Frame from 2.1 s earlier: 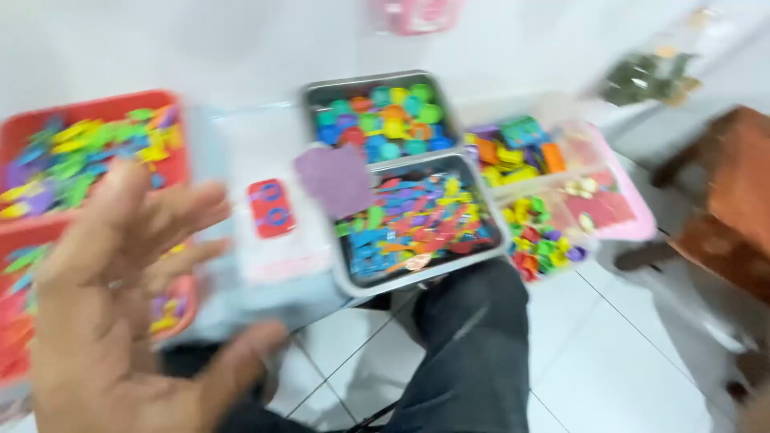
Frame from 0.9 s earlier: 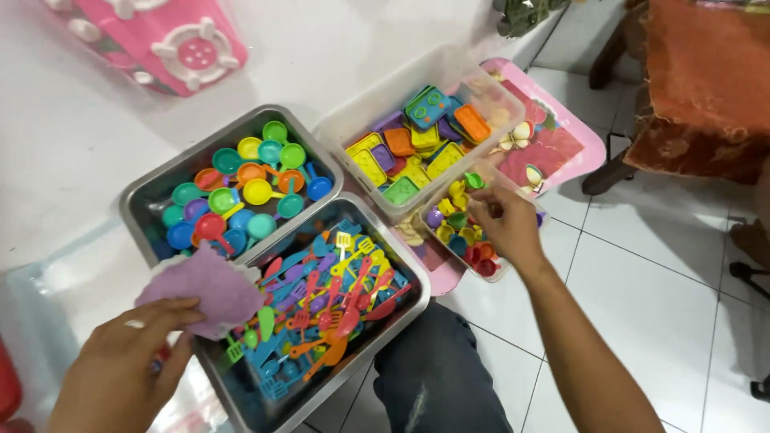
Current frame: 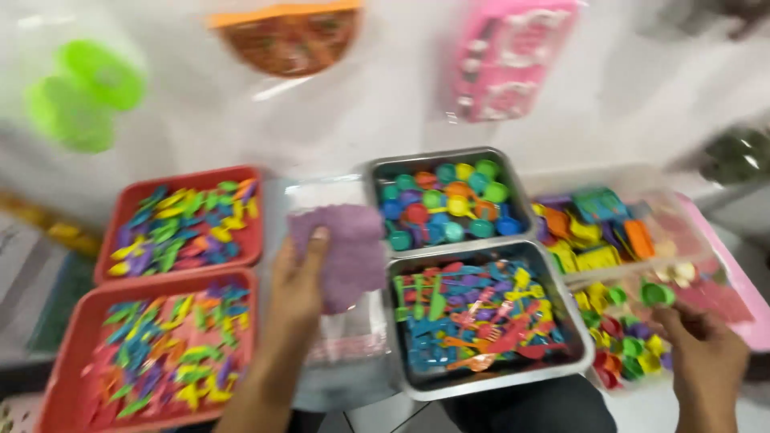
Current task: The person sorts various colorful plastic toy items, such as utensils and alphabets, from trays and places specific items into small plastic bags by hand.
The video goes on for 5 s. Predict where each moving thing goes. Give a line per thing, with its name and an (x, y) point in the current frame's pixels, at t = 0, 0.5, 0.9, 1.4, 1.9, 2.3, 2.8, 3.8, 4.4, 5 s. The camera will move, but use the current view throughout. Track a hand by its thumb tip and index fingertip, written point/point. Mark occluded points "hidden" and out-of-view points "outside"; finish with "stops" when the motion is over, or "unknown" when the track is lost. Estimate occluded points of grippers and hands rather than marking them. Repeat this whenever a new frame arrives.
purple cloth: (342, 253) (298, 266) (317, 280) (328, 271) (321, 270) (316, 271) (312, 252) (343, 270) (337, 268) (338, 267)
green two-handled toy pot: (657, 295) (315, 255) (337, 265) (379, 253) (339, 269) (355, 258) (345, 275) (357, 268) (360, 255) (361, 278)
left hand: (313, 239)/(322, 229) (309, 270)/(318, 262) (310, 273)/(330, 261) (339, 289)/(327, 244) (311, 270)/(321, 230) (315, 276)/(303, 221) (296, 267)/(288, 219) (333, 274)/(345, 256) (351, 281)/(362, 274) (338, 274)/(357, 281)
right hand: (661, 310)/(668, 306) (321, 285)/(327, 271) (339, 292)/(335, 247) (388, 283)/(375, 240) (351, 288)/(334, 260) (356, 283)/(356, 240) (351, 295)/(349, 246) (359, 295)/(347, 252) (369, 285)/(361, 239) (362, 302)/(358, 260)

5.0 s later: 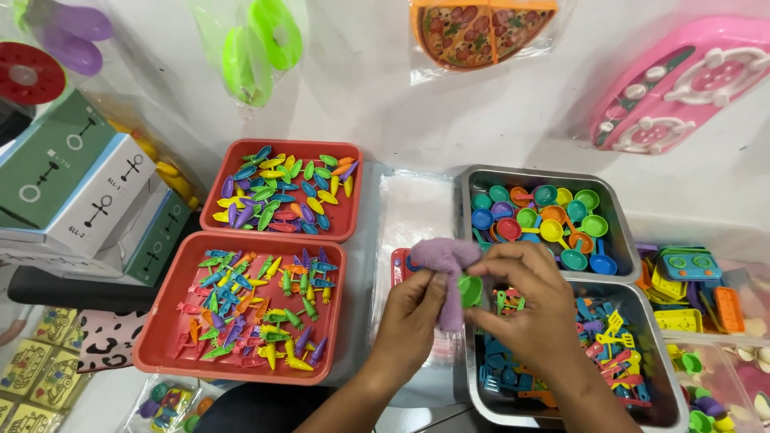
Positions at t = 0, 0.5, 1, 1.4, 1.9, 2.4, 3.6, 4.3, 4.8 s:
purple cloth: (446, 274) (441, 280) (455, 274) (448, 275) (435, 290) (431, 283) (448, 261) (458, 311) (453, 305)
green two-handled toy pot: (469, 290) (460, 302) (479, 285) (480, 274) (467, 296) (468, 287) (471, 259) (477, 301) (467, 295)
left hand: (443, 281)/(460, 291) (436, 294)/(447, 275) (454, 288)/(470, 283) (454, 293)/(461, 280) (443, 297)/(440, 287) (443, 290)/(449, 276) (436, 284)/(454, 267) (444, 300)/(445, 278) (447, 304)/(437, 282)
right hand: (463, 314)/(472, 271) (448, 337)/(460, 287) (468, 311)/(483, 273) (471, 299)/(474, 262) (461, 319)/(464, 277) (452, 318)/(460, 267) (474, 285)/(479, 241) (471, 293)/(476, 280) (468, 302)/(474, 269)

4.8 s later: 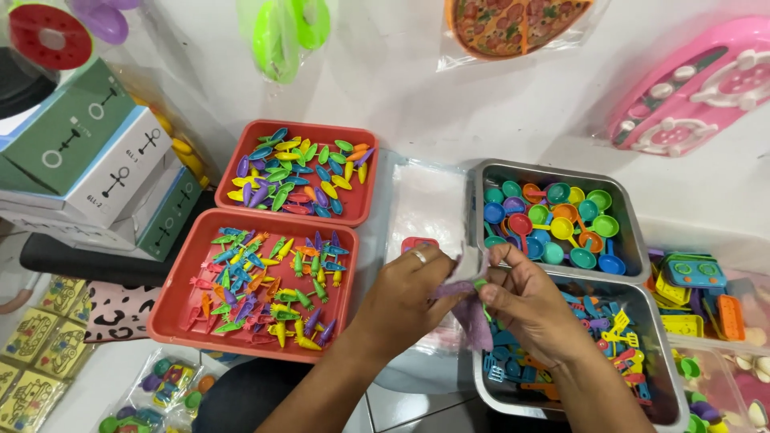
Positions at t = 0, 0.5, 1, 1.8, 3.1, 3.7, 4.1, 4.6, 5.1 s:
purple cloth: (468, 295) (458, 255) (466, 288) (373, 200) (459, 274) (467, 303) (470, 297) (478, 283) (460, 320)
green two-handled toy pot: (481, 286) (509, 262) (488, 262) (460, 260) (424, 218) stops
left hand: (462, 293)/(454, 271) (425, 257)/(433, 243) (468, 283)/(476, 271) (361, 187)/(364, 199) (454, 258)/(459, 254) (454, 295)/(465, 303) (444, 283)/(463, 274) (456, 257)/(465, 260) (458, 317)/(444, 313)
right hand: (482, 293)/(489, 262) (504, 289)/(510, 232) (490, 291)/(504, 267) (451, 278)/(445, 248) (491, 283)/(494, 249) (478, 286)/(482, 247) (499, 275)/(506, 258) (514, 274)/(529, 228) (491, 299)/(483, 284)

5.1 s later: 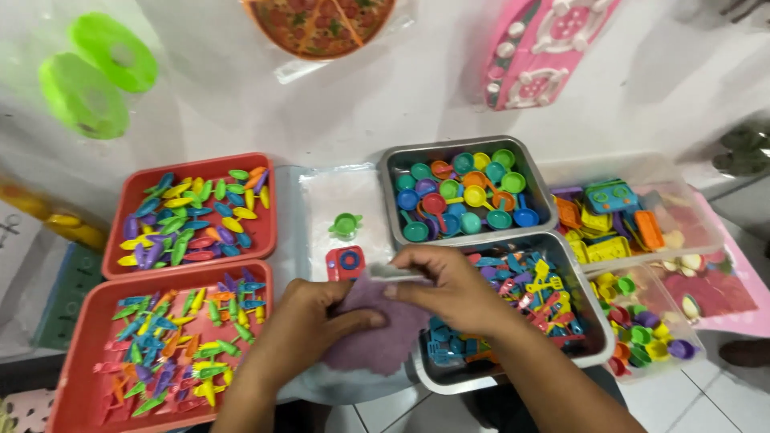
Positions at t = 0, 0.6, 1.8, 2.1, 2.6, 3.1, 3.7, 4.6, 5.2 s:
purple cloth: (375, 325) (339, 256) (228, 242) (216, 245) (341, 244) (368, 248) (364, 264) (360, 286) (357, 269)
red toy frying pan: (433, 204) (433, 204) (433, 204) (438, 208) (379, 233) (390, 245) (370, 257) (366, 262) (363, 266)
left hand: (374, 322)/(362, 321) (310, 257)/(315, 248) (197, 232)/(224, 246) (190, 238)/(217, 259) (326, 258)/(340, 281) (349, 284)/(362, 269) (358, 277)/(363, 275) (353, 287)/(348, 273) (356, 281)/(371, 276)
right hand: (399, 297)/(388, 284) (421, 254)/(428, 224) (437, 213)/(452, 222) (440, 224)/(453, 225) (393, 260)/(386, 247) (399, 276)/(396, 262) (393, 299)/(380, 280) (398, 309)/(389, 291) (374, 297)/(367, 283)

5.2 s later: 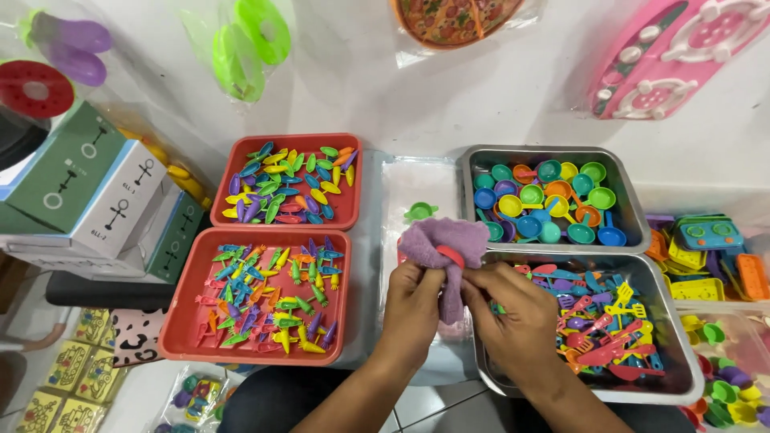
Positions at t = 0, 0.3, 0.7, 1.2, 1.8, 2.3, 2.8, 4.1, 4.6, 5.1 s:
purple cloth: (445, 259) (454, 256) (456, 268) (465, 268) (451, 253) (482, 277) (428, 245) (352, 218) (357, 222) (418, 239)
red toy frying pan: (450, 256) (460, 243) (471, 272) (465, 260) (458, 245) (516, 218) (581, 188) (443, 225) stops
green toy cutlery set: (503, 294) (503, 294) (503, 294) (503, 294) (503, 294) (503, 294) (503, 294) (503, 294) (501, 281) (518, 299)
left hand: (442, 270)/(458, 267) (450, 265)/(464, 262) (447, 273)/(444, 263) (449, 269)/(450, 255) (446, 257)/(459, 252) (486, 290)/(472, 300) (418, 251)/(413, 268) (331, 191)/(347, 196) (345, 195)/(354, 203) (416, 236)/(421, 245)
right hand: (464, 287)/(461, 272) (477, 288)/(467, 272) (482, 295)/(470, 280) (488, 288)/(483, 273) (481, 286)/(482, 265) (502, 275)/(498, 256) (579, 186)/(573, 172) (511, 293)/(524, 281) (502, 286)/(514, 274) (540, 286)/(531, 281)

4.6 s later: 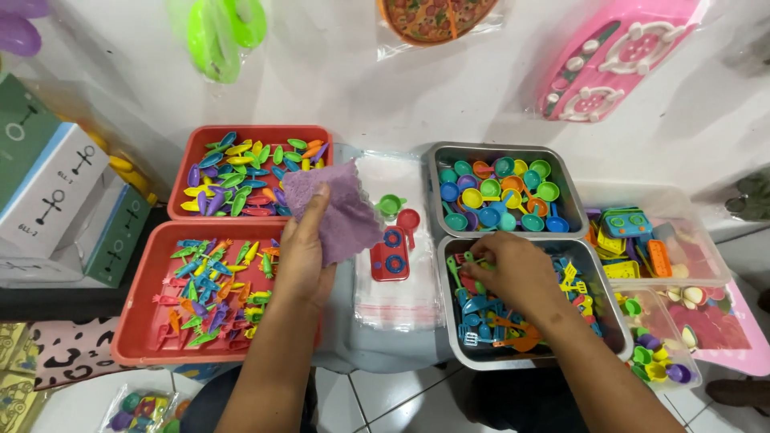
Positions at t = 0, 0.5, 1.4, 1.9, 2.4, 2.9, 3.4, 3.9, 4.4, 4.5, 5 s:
purple cloth: (333, 212) (393, 226) (426, 244) (446, 272) (461, 274) (455, 274) (442, 267) (442, 257) (425, 237) (436, 245) (441, 269)
green toy cutlery set: (467, 267) (487, 277) (473, 264) (477, 267) (474, 266) (471, 260) (469, 253) (476, 255) (482, 220) (479, 220) (457, 246)
left hand: (323, 183)/(328, 193) (392, 223)/(396, 233) (420, 241)/(428, 270) (440, 278)/(454, 273) (453, 279)/(460, 263) (445, 265)/(448, 261) (446, 252)/(448, 242) (444, 250)/(443, 239) (412, 221)/(425, 216) (419, 229)/(432, 219) (441, 254)/(449, 249)
right hand: (467, 272)/(476, 260) (504, 265)/(496, 262) (490, 252)/(490, 241) (485, 252)/(483, 243) (477, 267)/(471, 257) (477, 267)/(456, 247) (468, 262)/(459, 249) (471, 260)/(462, 245) (497, 226)/(497, 210) (496, 227)/(498, 213) (473, 250)/(470, 233)

